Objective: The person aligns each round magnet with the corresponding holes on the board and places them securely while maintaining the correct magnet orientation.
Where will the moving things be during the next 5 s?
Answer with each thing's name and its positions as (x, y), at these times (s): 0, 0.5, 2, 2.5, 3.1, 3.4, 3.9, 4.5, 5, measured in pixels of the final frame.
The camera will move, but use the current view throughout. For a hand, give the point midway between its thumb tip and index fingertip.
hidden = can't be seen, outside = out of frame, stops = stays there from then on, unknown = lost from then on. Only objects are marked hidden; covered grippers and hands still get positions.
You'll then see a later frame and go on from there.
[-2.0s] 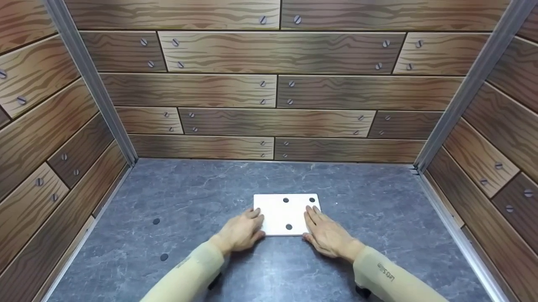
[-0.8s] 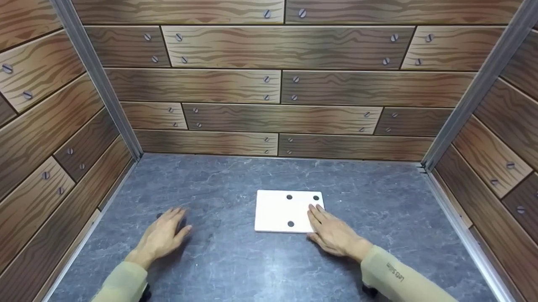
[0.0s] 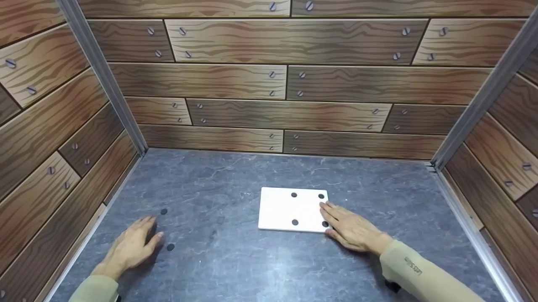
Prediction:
small round black magnet: (164, 211) (164, 211) (164, 211) (167, 210) (185, 199) (197, 194) (219, 187) (244, 186) (253, 189)
left hand: (172, 227) (169, 223) (177, 213) (178, 213) (194, 203) (206, 198) (228, 191) (252, 190) (261, 192)

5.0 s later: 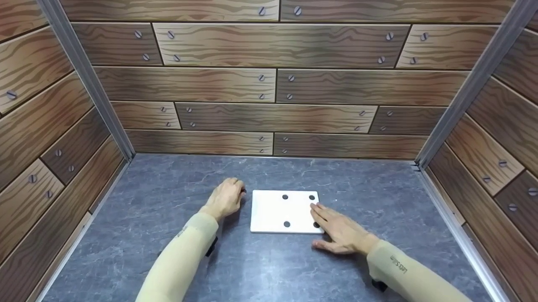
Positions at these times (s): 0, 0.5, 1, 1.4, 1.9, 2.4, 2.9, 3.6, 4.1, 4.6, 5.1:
small round black magnet: (245, 192) (256, 192) (261, 194) stops
left hand: (253, 194) (263, 195) (268, 196) (267, 197) (266, 197) (265, 195) (252, 199) (234, 203) (218, 203) (208, 210) (200, 215)

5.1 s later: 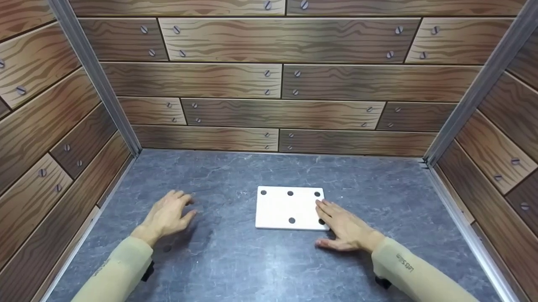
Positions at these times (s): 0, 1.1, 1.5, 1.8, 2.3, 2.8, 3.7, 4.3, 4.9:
small round black magnet: (167, 248) (167, 248) (167, 248) (167, 248) (168, 245) (177, 235) (207, 214) (224, 210) (244, 211)
left hand: (205, 210) (177, 235) (177, 250) (180, 251) (181, 247) (187, 236) (217, 216) (235, 213) (253, 214)

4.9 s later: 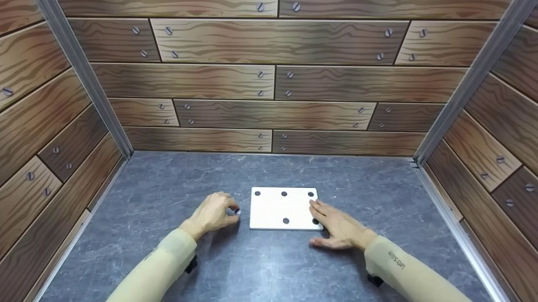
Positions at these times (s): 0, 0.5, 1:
small round black magnet: (238, 212) (252, 215) (257, 219)
left hand: (247, 215) (262, 220) (265, 222)

